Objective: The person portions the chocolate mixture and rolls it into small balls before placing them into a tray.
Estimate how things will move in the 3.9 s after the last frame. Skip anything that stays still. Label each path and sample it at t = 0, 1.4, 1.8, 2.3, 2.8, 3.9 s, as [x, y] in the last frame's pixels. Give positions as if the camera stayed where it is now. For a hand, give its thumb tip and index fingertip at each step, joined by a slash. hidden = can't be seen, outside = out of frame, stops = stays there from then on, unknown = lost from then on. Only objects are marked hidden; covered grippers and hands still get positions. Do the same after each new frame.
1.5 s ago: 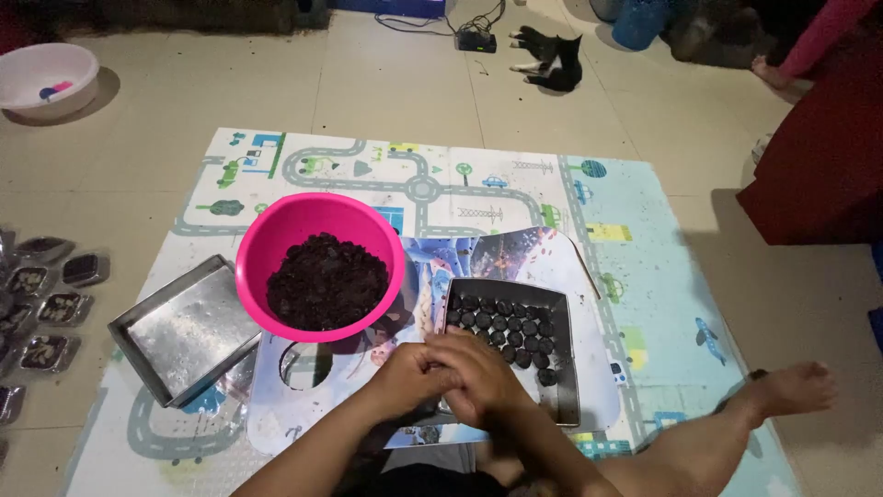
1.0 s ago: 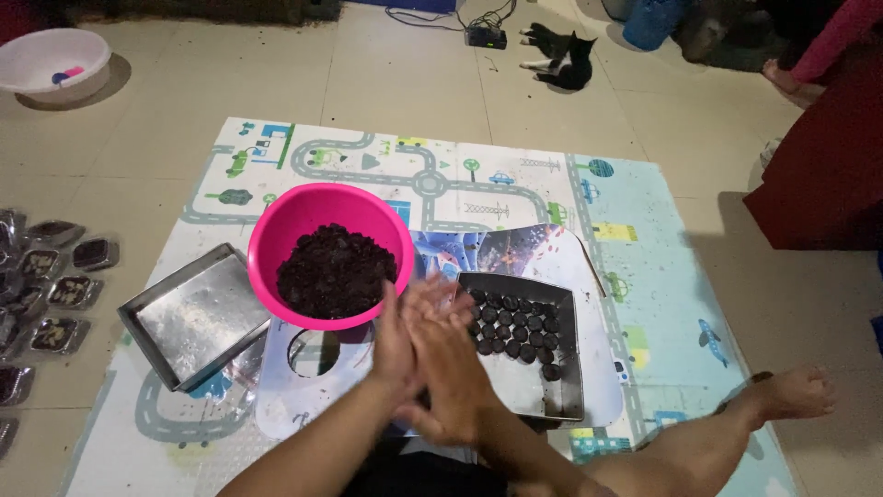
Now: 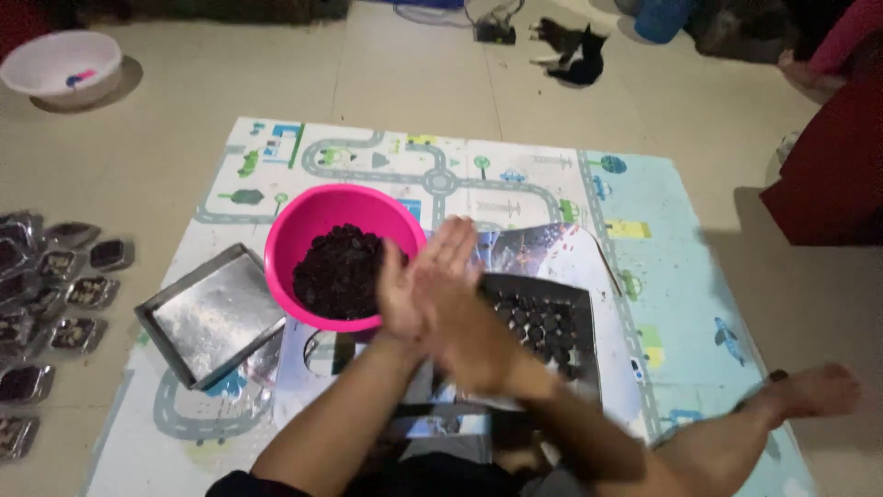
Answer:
left hand: [382, 237]/[452, 215] [382, 218]/[474, 206] [444, 253]/[524, 265] [399, 255]/[488, 241] [491, 305]/[530, 300] [504, 310]/[499, 329]
right hand: [416, 339]/[392, 281] [420, 306]/[422, 270] [416, 362]/[389, 315] [435, 358]/[427, 296] [512, 310]/[508, 322] [487, 331]/[485, 293]

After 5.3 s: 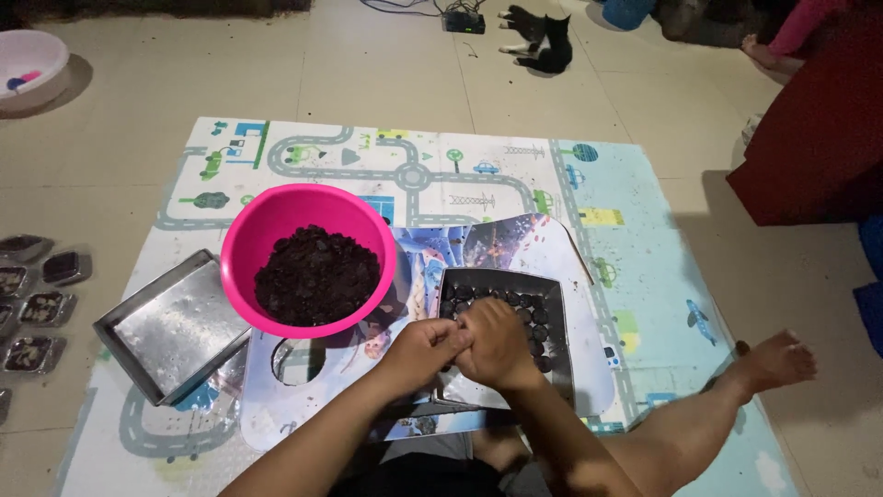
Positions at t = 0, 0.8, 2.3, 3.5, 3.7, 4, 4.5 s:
left hand: [453, 330]/[465, 331] [458, 361]/[451, 307] [398, 327]/[439, 311] [402, 305]/[463, 302] [410, 306]/[464, 309] [410, 306]/[467, 312] [412, 307]/[471, 314]
right hand: [465, 332]/[466, 328] [475, 342]/[470, 344] [483, 358]/[479, 375] [422, 406]/[431, 328] [421, 400]/[430, 333] [416, 395]/[430, 333] [418, 394]/[428, 335]

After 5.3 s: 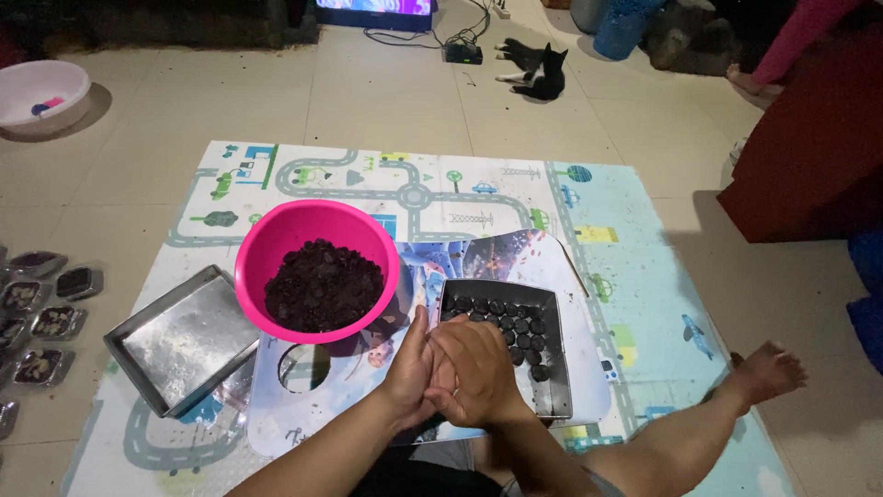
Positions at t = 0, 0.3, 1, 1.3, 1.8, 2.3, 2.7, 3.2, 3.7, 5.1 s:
left hand: [416, 310]/[473, 321] [406, 299]/[452, 302] [379, 309]/[454, 293] [442, 267]/[459, 248] [405, 251]/[438, 247] [433, 261]/[437, 245] [432, 256]/[441, 252] [433, 256]/[441, 261] stops
right hand: [424, 390]/[434, 335] [451, 338]/[447, 317] [439, 379]/[442, 343] [475, 282]/[472, 300] [430, 262]/[435, 271] [436, 270]/[431, 248] [433, 271]/[429, 243] [435, 268]/[430, 247] [436, 273]/[431, 244] [441, 261]/[435, 247]

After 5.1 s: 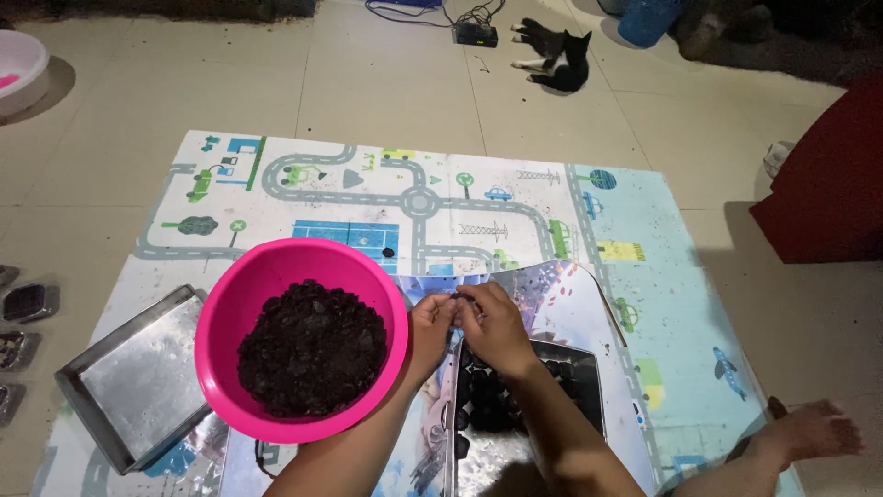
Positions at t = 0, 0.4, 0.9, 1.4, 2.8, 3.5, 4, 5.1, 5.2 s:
left hand: [453, 302]/[460, 299] [456, 300]/[460, 296] [449, 301]/[458, 293] [455, 303]/[459, 298] [449, 305]/[446, 284] [446, 297]/[449, 295] [449, 297]/[454, 293] [455, 297]/[454, 285] [459, 299]/[455, 282]

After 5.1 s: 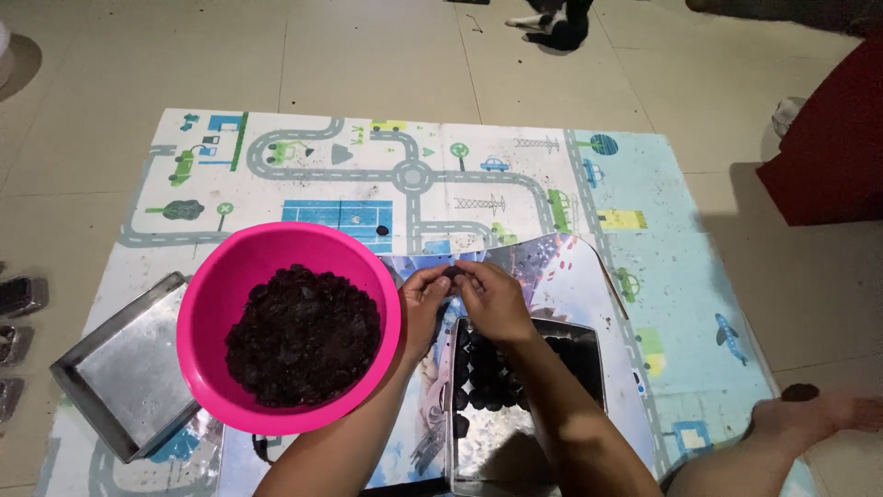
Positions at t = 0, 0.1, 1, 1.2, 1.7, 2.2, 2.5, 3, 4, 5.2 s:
left hand: [448, 277]/[447, 264] [452, 279]/[448, 262] [452, 284]/[452, 268] [446, 283]/[444, 263] [447, 283]/[456, 285] [444, 284]/[432, 264] [449, 284]/[439, 258] [448, 284]/[434, 262] [451, 283]/[443, 264] [447, 280]/[453, 274]

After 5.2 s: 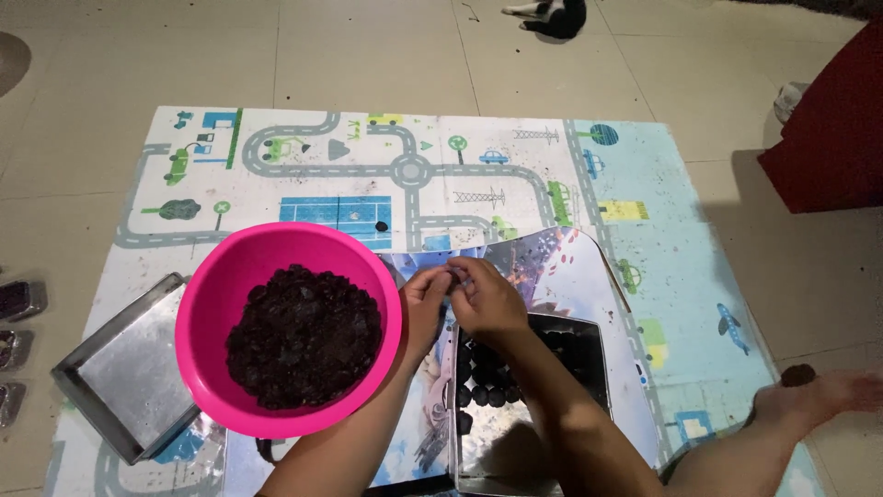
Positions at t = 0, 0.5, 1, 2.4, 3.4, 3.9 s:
small dark chocolate ball: [454, 275] [447, 273] [445, 270] [478, 253] [495, 407] [486, 406]
left hand: [447, 275]/[453, 268] [439, 275]/[437, 258] [440, 277]/[442, 254] [457, 278]/[435, 248] [471, 285]/[468, 277] [471, 285]/[469, 278]
right hand: [461, 293]/[451, 266] [458, 276]/[450, 265] [453, 279]/[449, 265] [488, 257]/[489, 245] [501, 428]/[504, 400] [480, 428]/[492, 403]

